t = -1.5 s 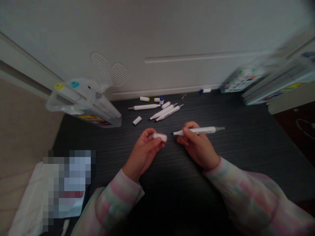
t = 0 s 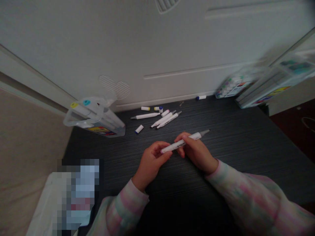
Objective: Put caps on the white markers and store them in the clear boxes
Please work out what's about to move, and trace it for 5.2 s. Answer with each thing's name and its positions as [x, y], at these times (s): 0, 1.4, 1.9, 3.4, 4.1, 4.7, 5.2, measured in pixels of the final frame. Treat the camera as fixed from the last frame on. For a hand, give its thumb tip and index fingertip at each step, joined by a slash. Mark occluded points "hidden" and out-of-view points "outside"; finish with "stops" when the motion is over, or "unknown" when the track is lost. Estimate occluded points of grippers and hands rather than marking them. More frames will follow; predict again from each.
white dual-tip marker: [186, 141] [189, 135] [188, 137] [188, 147] [189, 149] [191, 149] [189, 146]
white cap with pink end: [166, 149] [160, 145] [162, 147] [165, 152] stops
left hand: [172, 153]/[169, 147] [165, 145]/[162, 141] [168, 148]/[165, 143] [171, 154]/[170, 151] [171, 155]/[170, 152] [172, 155]/[171, 153] [172, 153]/[169, 151]
right hand: [181, 135]/[175, 142] [189, 127]/[189, 134] [185, 130]/[187, 136] [182, 137]/[183, 146] stops

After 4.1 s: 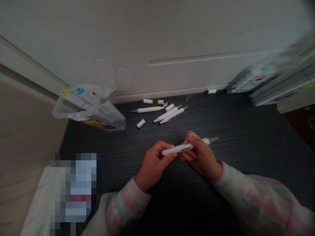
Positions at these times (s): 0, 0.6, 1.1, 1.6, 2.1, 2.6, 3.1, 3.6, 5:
white dual-tip marker: [191, 146] [192, 145] [191, 142] [192, 137] [199, 126] [194, 114] [185, 114] [179, 116] [179, 116]
white cap with pink end: [168, 151] [169, 152] [169, 150] [163, 143] [161, 138] [157, 138] [157, 139] [157, 140] [162, 142]
white dual-tip marker: [167, 114] [167, 114] [167, 114] [167, 114] [167, 114] [167, 114] [167, 114] [162, 117] [192, 133]
left hand: [175, 154]/[174, 151] [177, 154]/[175, 152] [176, 152]/[173, 150] [168, 141]/[167, 144] [162, 137]/[160, 141] [157, 137]/[156, 141] [156, 138]/[155, 142] [158, 140]/[157, 143] [167, 145]/[166, 138]
right hand: [188, 137]/[189, 146] [188, 138]/[192, 147] [188, 135]/[191, 145] [198, 131]/[199, 136] [207, 120]/[199, 123] [200, 121]/[194, 118] [182, 120]/[183, 116] [163, 119]/[163, 116] [198, 127]/[194, 125]

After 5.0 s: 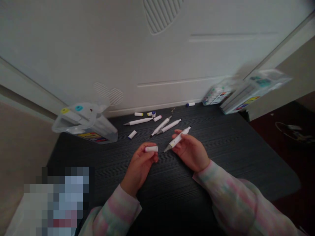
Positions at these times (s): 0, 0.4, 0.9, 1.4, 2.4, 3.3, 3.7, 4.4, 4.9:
white cap with pink end: [152, 149] [150, 147] [153, 149] [154, 148] [154, 148] [157, 152] [157, 152] [151, 169] [152, 171]
white dual-tip marker: [178, 140] [181, 135] [186, 138] [186, 139] [184, 140] [180, 145] [177, 146] [171, 159] [171, 159]
left hand: [156, 151]/[155, 145] [150, 146]/[153, 146] [151, 146]/[153, 152] [153, 147]/[153, 150] [157, 152]/[154, 146] [162, 155]/[158, 149] [152, 147]/[159, 150] [153, 148]/[159, 162] [151, 148]/[162, 160]
right hand: [181, 134]/[178, 132] [181, 136]/[180, 131] [184, 133]/[186, 138] [183, 135]/[185, 139] [178, 136]/[179, 139] [173, 143]/[173, 147] [174, 139]/[172, 146] [166, 153]/[168, 159] [171, 147]/[165, 160]

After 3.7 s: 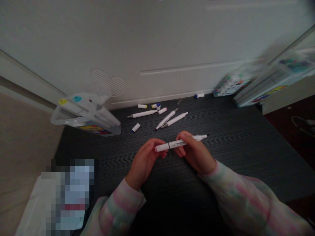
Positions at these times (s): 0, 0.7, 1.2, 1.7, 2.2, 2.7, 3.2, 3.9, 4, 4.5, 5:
white cap with pink end: [161, 147] [156, 164] [156, 166] [159, 173] [161, 172] [160, 172] [156, 167] [173, 177] [178, 179] [181, 174] [184, 135]
white dual-tip marker: [184, 142] [177, 155] [176, 155] [181, 165] [182, 165] [182, 165] [178, 160] [178, 150] [178, 151] [175, 149] [184, 116]
left hand: [157, 142]/[164, 145] [158, 143]/[164, 158] [155, 143]/[167, 156] [163, 154]/[173, 162] [166, 156]/[176, 155] [165, 156]/[175, 154] [157, 145]/[166, 147] [159, 146]/[163, 146] [154, 145]/[158, 144] [146, 139]/[149, 142] [151, 139]/[153, 140]
right hand: [180, 133]/[178, 141] [172, 148]/[173, 155] [177, 142]/[170, 156] [179, 154]/[177, 165] [179, 155]/[178, 166] [178, 155]/[178, 166] [176, 149]/[172, 160] [169, 150]/[171, 159] [169, 150]/[172, 160] [176, 143]/[165, 151] [184, 109]/[176, 117]

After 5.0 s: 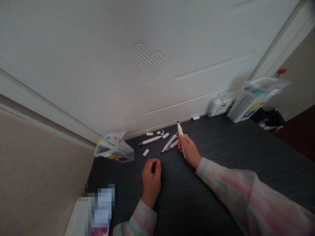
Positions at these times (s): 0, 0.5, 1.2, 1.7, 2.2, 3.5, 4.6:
white cap with pink end: [185, 155] [185, 155] [185, 155] [185, 155] [190, 165] hidden hidden
white dual-tip marker: [182, 139] [182, 137] [181, 138] [181, 138] [173, 135] [158, 142] [161, 144]
white cap with pink end: [166, 136] [166, 136] [167, 134] [151, 122] [127, 123] [133, 126] [137, 129]
left hand: [158, 161]/[160, 162] [165, 134]/[167, 135] [166, 136]/[168, 137] [151, 123]/[150, 117] [125, 123]/[124, 120] [130, 125]/[124, 121] [138, 133]/[128, 125]
right hand: [180, 134]/[176, 140] [180, 133]/[176, 140] [179, 133]/[176, 140] [179, 134]/[175, 140] [164, 127]/[160, 133] [153, 145]/[161, 157] [153, 146]/[149, 145]

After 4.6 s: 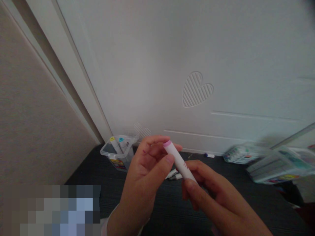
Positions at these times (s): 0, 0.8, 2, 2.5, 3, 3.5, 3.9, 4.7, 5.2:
white dual-tip marker: [191, 180] [191, 178] hidden [200, 179] [199, 178] [215, 176] [199, 193] hidden hidden
white cap with pink end: [171, 151] [170, 160] hidden [204, 177] [205, 177] [228, 170] [209, 181] [188, 172] [180, 169]
left hand: [173, 157]/[167, 143] [162, 146]/[170, 142] [191, 164]/[180, 144] [192, 170]/[177, 144] [188, 165]/[178, 144] [184, 168]/[183, 151] [182, 172]/[183, 161] [180, 169]/[181, 173] [179, 170]/[184, 171]
right hand: [182, 179]/[171, 172] [178, 177]/[174, 174] [192, 170]/[190, 189] [200, 171]/[195, 191] [201, 168]/[196, 186] [231, 161]/[221, 179] [210, 170]/[200, 187] [180, 172]/[173, 184] [181, 173]/[172, 186]

